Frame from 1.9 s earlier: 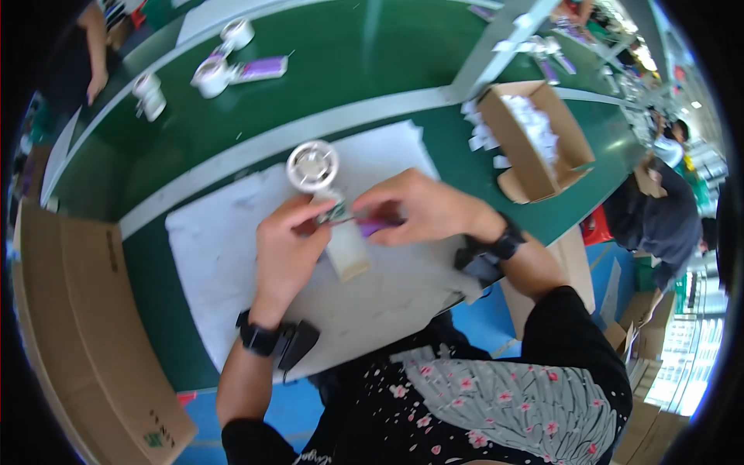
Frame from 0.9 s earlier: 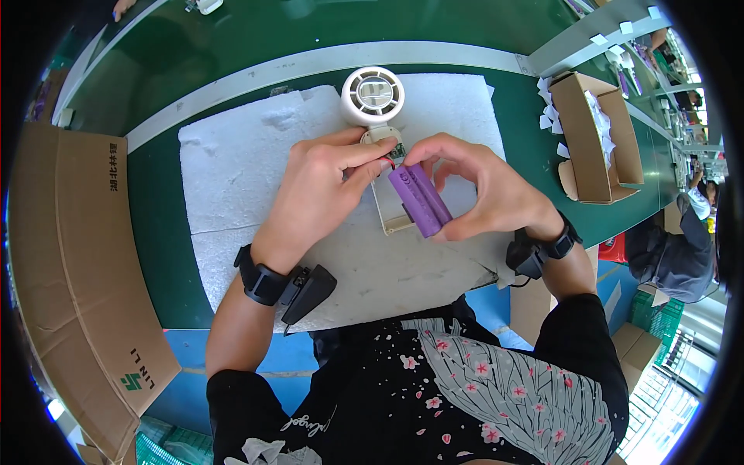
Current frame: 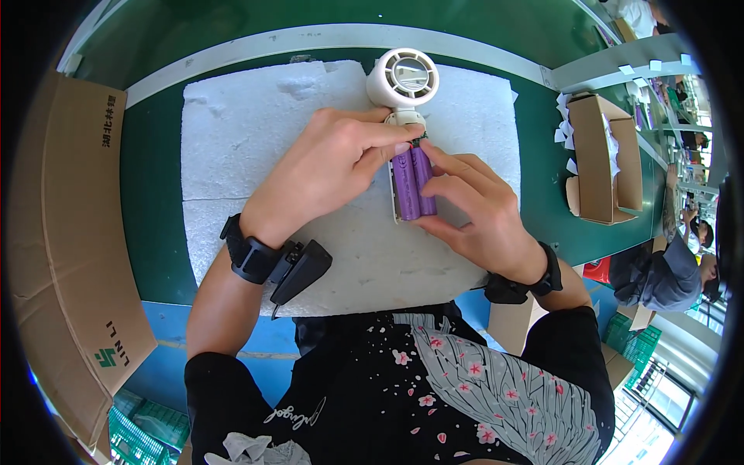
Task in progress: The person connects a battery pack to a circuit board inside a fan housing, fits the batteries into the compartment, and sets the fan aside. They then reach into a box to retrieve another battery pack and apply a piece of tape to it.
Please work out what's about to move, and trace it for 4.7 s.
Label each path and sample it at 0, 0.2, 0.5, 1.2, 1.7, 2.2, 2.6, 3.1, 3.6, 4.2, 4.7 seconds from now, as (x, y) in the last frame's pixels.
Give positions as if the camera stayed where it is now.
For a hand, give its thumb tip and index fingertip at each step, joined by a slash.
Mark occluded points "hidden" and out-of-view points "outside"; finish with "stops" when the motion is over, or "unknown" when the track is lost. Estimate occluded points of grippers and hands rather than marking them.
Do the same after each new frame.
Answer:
white handheld fan housing: (407, 130) (407, 131) (408, 129) (407, 124) (410, 128) (423, 94) (546, 17) (560, 34) stops
purple battery pack: (413, 183) (413, 183) (411, 180) (410, 175) (413, 182) (418, 137) (495, 75) (549, 37) stops
white handheld fan housing: outside outside outside outside outside outside outside outside (381, 138) (428, 146) outside
left hand: (394, 147)/(421, 128) (397, 163)/(418, 128) (402, 174)/(413, 126) (397, 177)/(409, 128) (401, 175)/(418, 126) (405, 144)/(407, 100) (401, 122)/(401, 92) (399, 98)/(398, 80) (223, 39)/(213, 31) (94, 394)/(95, 377) (87, 320)/(54, 332)
right hand: (423, 219)/(430, 192) (421, 217)/(437, 193) (418, 213)/(421, 155) (401, 221)/(401, 146) (414, 225)/(414, 158) (419, 168)/(429, 106) (484, 14)/(508, 1) outside (446, 183)/(453, 173) (439, 127)/(448, 135) (236, 226)/(237, 204)

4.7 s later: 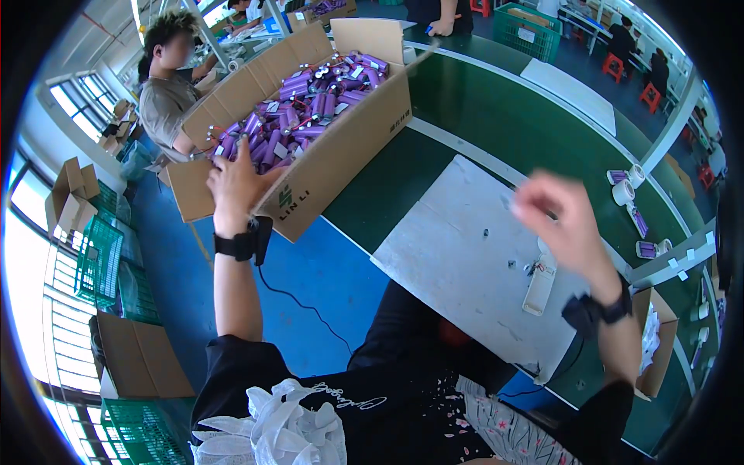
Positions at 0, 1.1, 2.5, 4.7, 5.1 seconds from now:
left hand: (281, 170)/(247, 138) (298, 154)/(263, 129) (319, 150)/(270, 116) (326, 140)/(273, 104) (320, 134)/(268, 99)
right hand: (516, 211)/(518, 207) (286, 123)/(295, 98) (285, 95)/(288, 93) (277, 113)/(285, 101) (278, 103)/(276, 97)

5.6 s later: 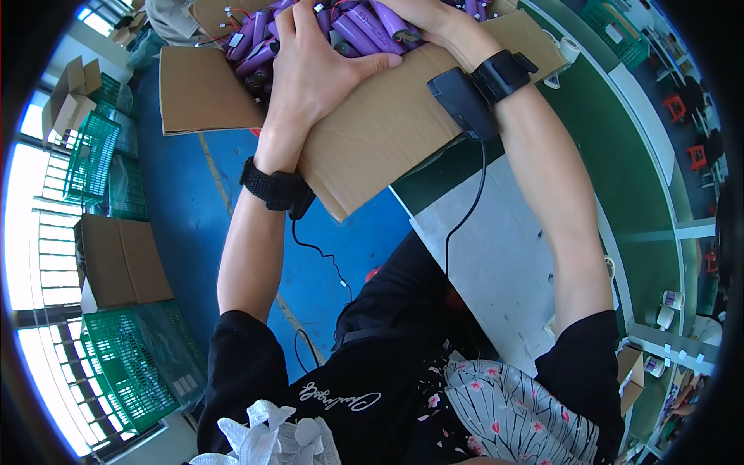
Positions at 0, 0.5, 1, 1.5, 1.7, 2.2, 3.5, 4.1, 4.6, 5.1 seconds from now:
bunch of purple battery packs: (360, 28) (351, 25) (350, 19) (335, 7) outside (595, 59) (484, 114) stops
purple battery pack: hidden hidden hidden hidden hidden hidden hidden hidden (513, 137) (508, 166)
left hand: (395, 54)/outside (384, 49)/outside (386, 43)/outside (378, 32)/outside (388, 19)/outside unknown

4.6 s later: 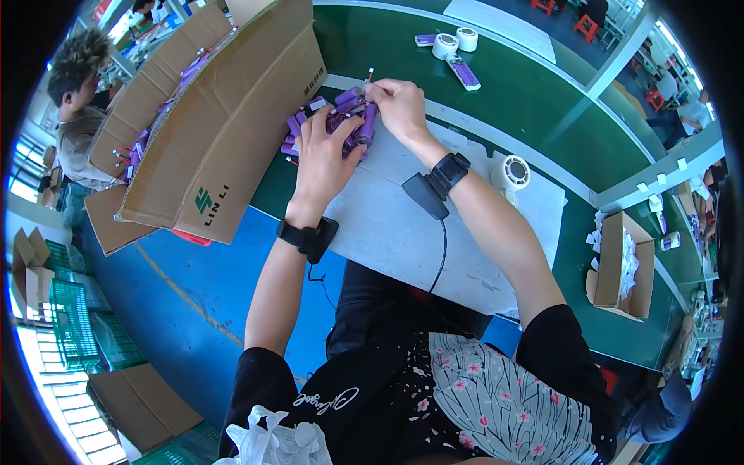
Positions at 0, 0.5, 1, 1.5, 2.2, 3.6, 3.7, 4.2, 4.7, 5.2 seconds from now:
white handheld fan housing: (510, 188) (510, 188) (510, 188) (510, 188) (510, 188) (501, 209) stops
purple battery pack: (367, 123) (382, 148) (385, 153) (396, 152) (521, 215) (506, 227) (506, 228) (526, 224) (515, 221) (517, 235)
left hand: (359, 149)/(360, 120) (366, 165)/(369, 148) (362, 168)/(366, 153) (359, 163)/(365, 141) (485, 220)/(489, 199) (484, 215)/(497, 204) (484, 216)/(498, 203) (484, 208)/(496, 198) (485, 215)/(493, 210) (498, 208)/(495, 211)
right hand: (362, 90)/(367, 92) (373, 108)/(369, 106) (369, 137)/(387, 132) (394, 131)/(398, 118) (503, 211)/(511, 210) (493, 223)/(503, 206) (493, 223)/(503, 207) (510, 212)/(514, 206) (515, 206)/(509, 213) (498, 222)/(503, 224)

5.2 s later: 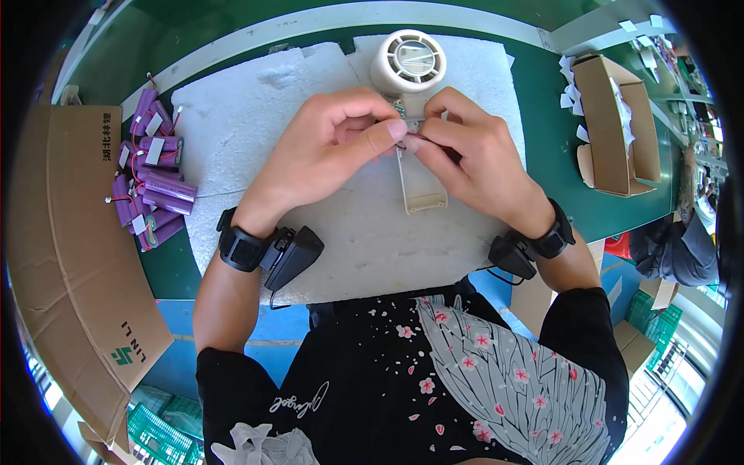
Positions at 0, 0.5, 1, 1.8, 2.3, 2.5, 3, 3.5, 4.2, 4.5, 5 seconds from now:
small green circuit board: (396, 115) (383, 121) (384, 115) (387, 113) (388, 115) (388, 114) (387, 116) (387, 115) (403, 119) (408, 115) (414, 111)
left hand: (400, 134)/(399, 135) (385, 150)/(397, 115) (385, 143)/(389, 109) (386, 143)/(389, 107) (386, 144)/(391, 110) (387, 142)/(392, 108) (385, 143)/(392, 109) (384, 141)/(391, 106) (378, 136)/(413, 97) (382, 133)/(409, 96) (389, 128)/(398, 105)
right hand: (415, 144)/(424, 142) (414, 145)/(410, 136) (417, 146)/(414, 139) (418, 143)/(418, 139) (420, 142)/(420, 140) (420, 144)/(421, 141) (419, 142)/(421, 141) (417, 143)/(418, 138) (420, 135)/(420, 114) (415, 129)/(420, 99) (412, 130)/(420, 97)

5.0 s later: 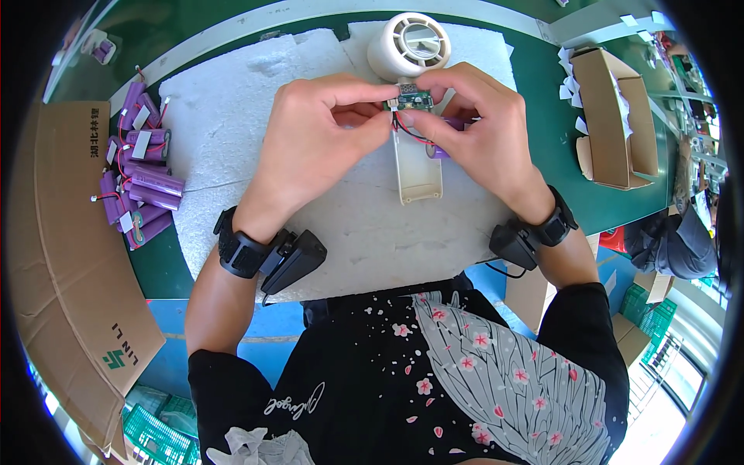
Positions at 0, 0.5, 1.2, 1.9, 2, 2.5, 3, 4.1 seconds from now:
left hand: (385, 117)/(393, 93) (386, 116)/(393, 95) (383, 117)/(393, 97) (391, 129)/(397, 96) (391, 128)/(395, 98) (394, 129)/(394, 102) (398, 130)/(391, 98) (387, 135)/(399, 94)

